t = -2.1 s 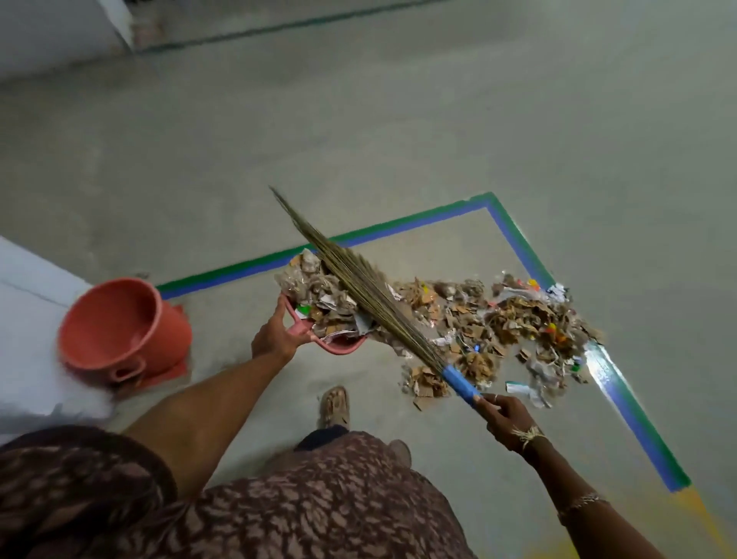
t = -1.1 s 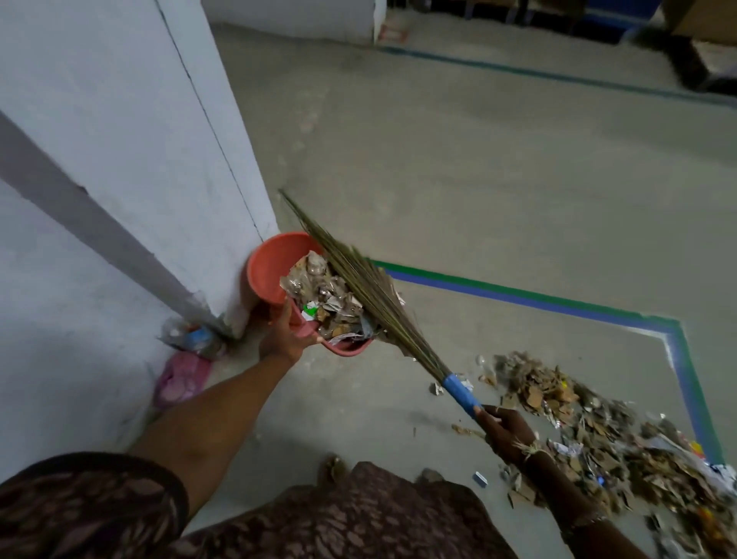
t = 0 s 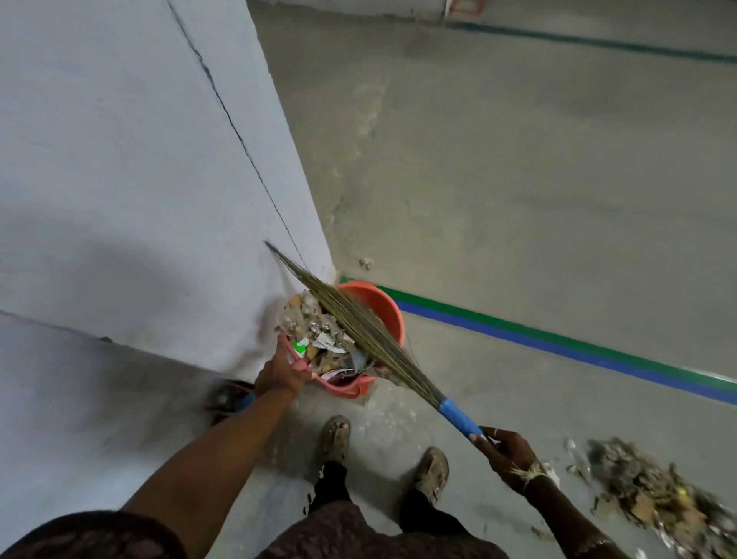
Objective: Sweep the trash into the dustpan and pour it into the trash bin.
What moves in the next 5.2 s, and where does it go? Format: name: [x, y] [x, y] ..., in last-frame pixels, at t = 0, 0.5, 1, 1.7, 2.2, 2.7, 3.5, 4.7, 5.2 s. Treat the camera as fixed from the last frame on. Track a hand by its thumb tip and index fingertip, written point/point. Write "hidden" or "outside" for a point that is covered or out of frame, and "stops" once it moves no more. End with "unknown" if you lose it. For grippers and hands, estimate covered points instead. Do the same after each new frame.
grass broom with blue handle: [415, 378] [412, 373] [410, 369] [398, 419] [441, 412] [485, 379] [432, 273] [463, 271] [532, 323]
pink dustpan: [328, 355] [321, 346] [314, 338] [317, 345] [347, 343] [364, 318] [354, 255] [390, 258] [427, 262]
bunch of dusty scraps with green wrapper: [322, 337] [332, 340] [341, 342] [367, 346] stops

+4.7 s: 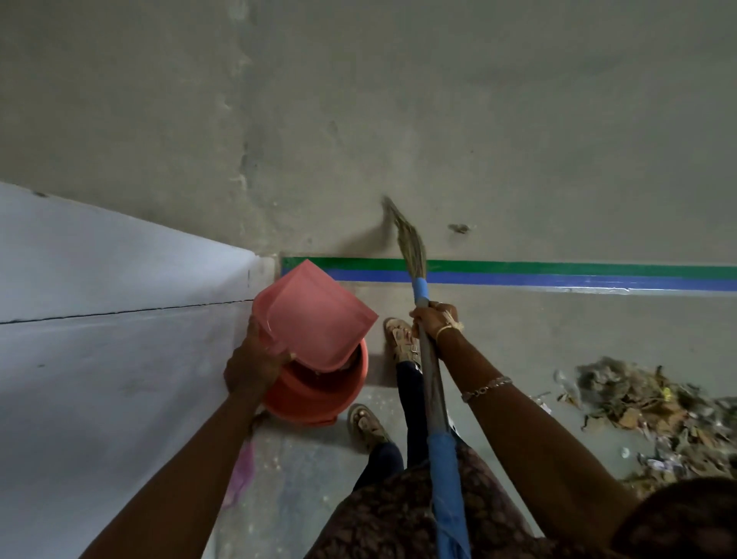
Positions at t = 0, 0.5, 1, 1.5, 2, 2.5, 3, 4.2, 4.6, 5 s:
grass broom with blue handle: [420, 290] [518, 314] [539, 370] [638, 508] [574, 522] outside outside outside outside [639, 525]
pink dustpan: [314, 316] [367, 309] [397, 349] [434, 402] [478, 443] [531, 503] [563, 538] [518, 553] [517, 524] [544, 485]
pile of cardboard and paper scraps: [662, 421] [662, 421] [662, 421] outside outside outside outside outside outside outside
left hand: [300, 347]/[254, 312] [342, 338]/[312, 289] [364, 382]/[344, 327] [400, 425]/[388, 362] [451, 465]/[442, 407] [506, 520]/[501, 457] [536, 551]/[543, 486] outside/[485, 492] [484, 542]/[483, 468] [520, 500]/[524, 437]
right hand: [411, 318]/[413, 319] [495, 319]/[504, 317] [506, 388]/[516, 386] [598, 507]/[609, 515] outside/[569, 555] outside outside outside outside [622, 541]/[609, 536]

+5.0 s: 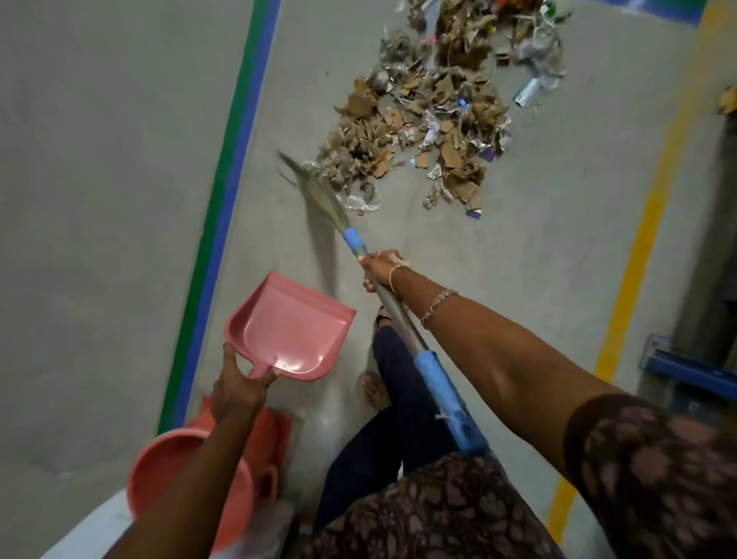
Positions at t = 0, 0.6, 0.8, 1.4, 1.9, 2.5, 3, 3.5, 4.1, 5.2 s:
grass broom with blue handle: [354, 240] [467, 192] [455, 220] [439, 239] [412, 290] [509, 272] [564, 257] [609, 187] [617, 122] [576, 197]
pink dustpan: [290, 327] [329, 252] [327, 262] [291, 298] [309, 288] [361, 275] [412, 234] [434, 199] [465, 216] [451, 207]
pile of cardboard and paper scraps: [432, 98] [456, 39] [454, 41] [436, 59] [435, 69] [490, 46] [505, 29] outside [502, 52] [459, 84]
left hand: [281, 368]/[223, 344] [314, 286]/[264, 249] [311, 295]/[262, 258] [269, 330]/[225, 288] [286, 315]/[249, 270] [341, 299]/[305, 250] [391, 263]/[350, 219] [414, 216]/[381, 173] [462, 240]/[422, 221] [446, 224]/[416, 209]
right hand: [362, 262]/[368, 268] [467, 227]/[467, 227] [469, 257]/[467, 251] [429, 269]/[430, 275] [428, 326]/[430, 318] [517, 321]/[522, 304] [562, 305]/[573, 295] [626, 228]/[641, 236] [640, 145]/[649, 147] [605, 219]/[597, 201]

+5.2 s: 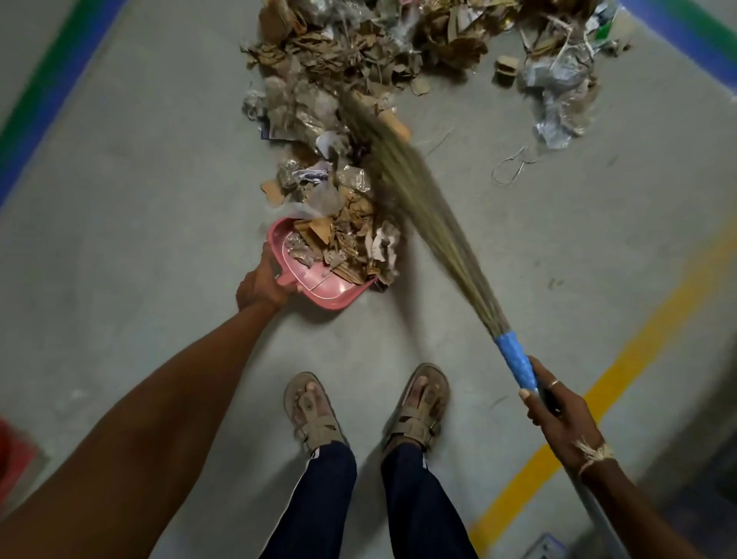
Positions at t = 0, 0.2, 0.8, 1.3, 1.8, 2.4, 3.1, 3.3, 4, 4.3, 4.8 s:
grass broom with blue handle: [501, 334] [511, 317] [443, 356] [473, 374] [479, 490] hidden hidden hidden hidden outside outside
pink dustpan: [326, 260] [324, 262] [309, 269] [294, 280] [74, 399] hidden hidden hidden outside outside outside
pile of cardboard and paper scraps: [374, 63] [363, 69] [355, 71] [418, 61] stops
bunch of cardboard scraps and clear plastic: [343, 231] [346, 231] [309, 236] [300, 227] [208, 234] outside outside outside outside outside outside
left hand: [304, 284]/[269, 244] [301, 283]/[267, 244] [295, 293]/[247, 255] [276, 327]/[199, 270] [26, 512]/outside unknown
right hand: [525, 394]/[528, 358] [523, 372]/[533, 337] [480, 414]/[469, 372] [549, 489]/[533, 421] outside unknown

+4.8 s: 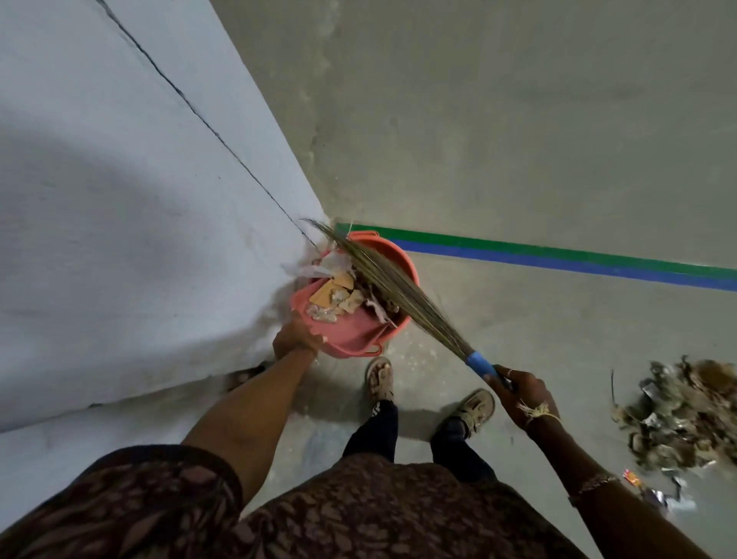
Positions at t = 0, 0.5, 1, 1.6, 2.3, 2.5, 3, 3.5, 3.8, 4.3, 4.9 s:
grass broom with blue handle: [444, 332] [442, 349] [483, 369] [457, 389] [538, 417] [594, 450] outside outside outside outside outside
pink dustpan: [340, 316] [338, 307] [336, 313] [338, 301] [396, 329] [450, 355] [638, 473] [711, 515] [719, 511] outside outside
pile of cardboard and paper scraps: [682, 415] [682, 415] [682, 415] [682, 415] [682, 415] [682, 415] [682, 415] [682, 415] outside outside outside
bunch of cardboard scraps and clear plastic: [343, 290] [378, 284] [378, 284] [378, 284] [378, 284] [378, 284] [378, 284] [378, 284] [378, 284] [378, 284] hidden
left hand: [308, 323]/[303, 326] [316, 324]/[299, 314] [314, 325]/[296, 314] [324, 332]/[296, 300] [365, 351]/[346, 309] [410, 379]/[398, 324] [602, 481]/[601, 412] [683, 512]/[687, 445] [697, 510]/[689, 447] [720, 527]/[694, 468] outside/[704, 534]
right hand: [487, 377]/[490, 367] [492, 392]/[494, 381] [525, 416]/[529, 406] [504, 433]/[505, 418] [559, 490]/[562, 476] [599, 530]/[606, 514] outside outside outside outside outside

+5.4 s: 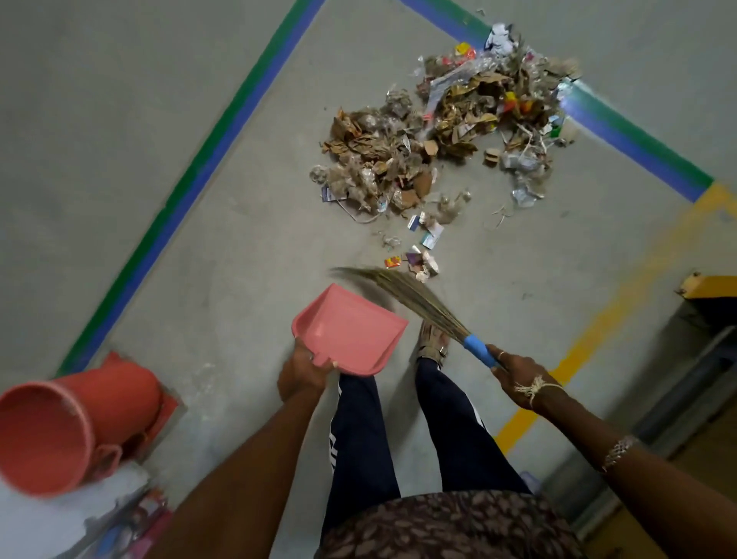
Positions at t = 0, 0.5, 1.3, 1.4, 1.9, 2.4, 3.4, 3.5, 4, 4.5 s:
grass broom with blue handle: [473, 345] [499, 284] [510, 329] [511, 310] [428, 324] [447, 277] [354, 231] [378, 231] [487, 269] [525, 256]
pink dustpan: [349, 331] [368, 336] [368, 352] [367, 349] [338, 328] [302, 309] [243, 287] [251, 284] [310, 248] [376, 240]
pile of cardboard and paper scraps: [443, 133] [445, 141] [439, 145] [440, 143] [436, 136] [410, 131] [391, 109] [394, 109] [424, 101] [489, 95]
left hand: [337, 362]/[307, 344] [351, 371]/[321, 346] [347, 380]/[318, 353] [348, 377]/[319, 351] [321, 358]/[292, 332] [283, 339]/[254, 312] [220, 314]/[190, 288] [228, 309]/[201, 279] [282, 262]/[259, 223] [355, 255]/[321, 223]
right hand: [495, 368]/[492, 344] [508, 306]/[514, 286] [518, 348]/[524, 334] [519, 331]/[527, 315] [444, 344]/[443, 328] [448, 295]/[460, 286] [355, 241]/[364, 239] [379, 243]/[390, 234] [494, 297]/[507, 280] [527, 264]/[522, 272]

